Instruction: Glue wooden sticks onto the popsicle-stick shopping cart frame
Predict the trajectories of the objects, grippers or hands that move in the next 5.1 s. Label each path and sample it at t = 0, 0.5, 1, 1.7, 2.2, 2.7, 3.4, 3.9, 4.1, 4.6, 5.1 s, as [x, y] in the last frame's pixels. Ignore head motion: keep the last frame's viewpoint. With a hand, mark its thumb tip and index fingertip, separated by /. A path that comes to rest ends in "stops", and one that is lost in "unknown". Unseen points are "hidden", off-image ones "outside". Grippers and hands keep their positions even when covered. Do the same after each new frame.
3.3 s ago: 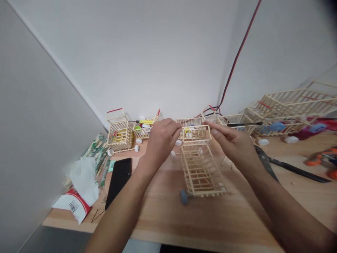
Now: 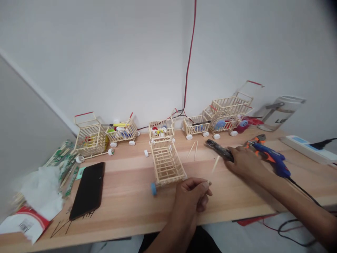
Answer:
thin wooden stick: [214, 169] [225, 164] [237, 161] [236, 164] [238, 165] [232, 162] [223, 161] [223, 162] [220, 162] [213, 163] [212, 164]
black cutting pliers: [222, 151] [257, 187] [253, 194] [247, 191] [247, 191] [244, 185] [236, 181] [236, 182] [234, 181] [227, 180] [226, 181]
left hand: [212, 183]/[209, 187] [221, 177]/[216, 180] [229, 176]/[226, 176] [231, 177]/[216, 175] [231, 179]/[217, 176] [220, 178]/[221, 183] [212, 178]/[215, 189] [212, 180]/[214, 190] [210, 179]/[213, 189] [205, 181]/[213, 185] [205, 182]/[213, 184]
right hand: [227, 158]/[229, 152] [266, 204]/[253, 195] [258, 210]/[241, 198] [247, 205]/[236, 197] [250, 205]/[244, 205] [243, 196]/[252, 203] [234, 191]/[239, 195] [232, 192]/[239, 197] [229, 190]/[236, 195] [223, 188]/[228, 195] [223, 190]/[226, 196]

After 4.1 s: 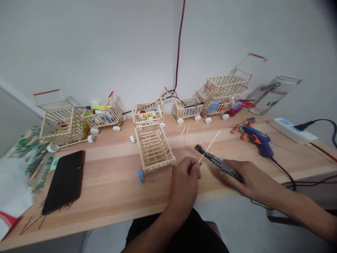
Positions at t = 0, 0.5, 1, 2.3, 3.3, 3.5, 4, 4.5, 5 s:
thin wooden stick: [210, 145] [202, 147] [201, 148] [197, 149] [202, 152] [201, 151] [201, 149] [204, 148] [205, 146]
black cutting pliers: [221, 164] [214, 163] [213, 164] [210, 164] [215, 170] [215, 170] [215, 168] stops
left hand: [198, 164]/[200, 173] [193, 165]/[200, 169] [192, 166]/[200, 168] [189, 167]/[197, 170] [191, 172]/[199, 178] [192, 172]/[199, 178] [193, 168]/[200, 169] [197, 167]/[203, 167] [193, 165]/[201, 166]
right hand: [216, 173]/[221, 177] [210, 171]/[214, 177] [210, 173]/[212, 178] [207, 173]/[215, 179] [211, 180]/[208, 178] [212, 181]/[207, 175] [214, 181]/[211, 177] [217, 182]/[209, 170] [215, 182]/[211, 174]

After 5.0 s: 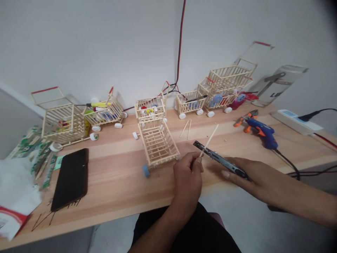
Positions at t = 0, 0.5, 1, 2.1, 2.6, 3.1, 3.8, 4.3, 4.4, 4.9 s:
thin wooden stick: [210, 140] [208, 138] [210, 138] [216, 138] [222, 139] stops
black cutting pliers: [222, 160] [224, 161] [226, 162] [225, 161] [232, 160] stops
left hand: [198, 159]/[206, 160] [198, 157]/[205, 162] [204, 157]/[209, 155] [205, 158]/[209, 158] [208, 160]/[212, 157] [208, 161]/[214, 156] [207, 162]/[215, 160] [206, 161]/[215, 161] [207, 162]/[215, 159] [207, 161]/[215, 156]

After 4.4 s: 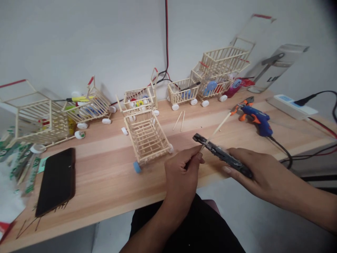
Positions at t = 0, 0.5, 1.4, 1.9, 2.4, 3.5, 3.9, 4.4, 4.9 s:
thin wooden stick: [217, 130] [217, 130] [198, 132] [194, 138] hidden [191, 128] [191, 128] [166, 78] [133, 77]
black cutting pliers: hidden hidden hidden [197, 154] [203, 139] [210, 112] [164, 97] stops
unfinished stick cart with a blue wheel: [147, 138] [147, 138] [147, 138] [147, 138] [147, 138] [147, 138] [147, 138] [147, 138] [133, 136]
short wooden stick offcut: hidden hidden hidden hidden [194, 151] [80, 135] [99, 140] [108, 165] [108, 165]
left hand: [199, 155]/[207, 151] [199, 154]/[207, 148] [190, 152]/[197, 156] [187, 157]/[192, 158] [190, 159]/[195, 156] [80, 143]/[87, 135] [90, 149]/[101, 138] [100, 91]/[112, 95] [110, 90]/[124, 96]
right hand: [222, 168]/[218, 159] [222, 168]/[220, 162] [210, 158]/[221, 163] [205, 158]/[218, 164] [215, 139]/[219, 145] [198, 128]/[204, 124] [200, 131]/[199, 137] [170, 79]/[173, 88] [134, 74]/[143, 86]

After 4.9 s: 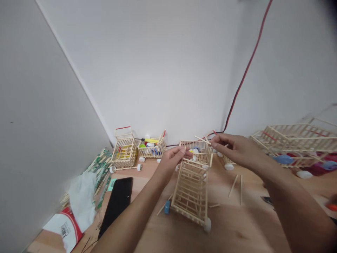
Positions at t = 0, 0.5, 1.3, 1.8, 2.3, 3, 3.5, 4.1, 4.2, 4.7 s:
thin wooden stick: [203, 141] [205, 148] [207, 155] [206, 156] [209, 157] stops
unfinished stick cart with a blue wheel: [192, 191] [197, 203] stops
left hand: [187, 149]/[191, 152] [193, 156]/[200, 162] [199, 155]/[202, 155] [200, 154]/[202, 155] [201, 154]/[201, 154] [201, 154]/[202, 156] stops
right hand: [210, 143]/[211, 150] [216, 151]/[218, 156] [217, 159]/[223, 164] [216, 160]/[223, 166] [217, 158]/[233, 165] [217, 160]/[227, 167] [216, 161]/[230, 168] [216, 162]/[233, 169] [217, 161]/[234, 169] [221, 161]/[238, 170]

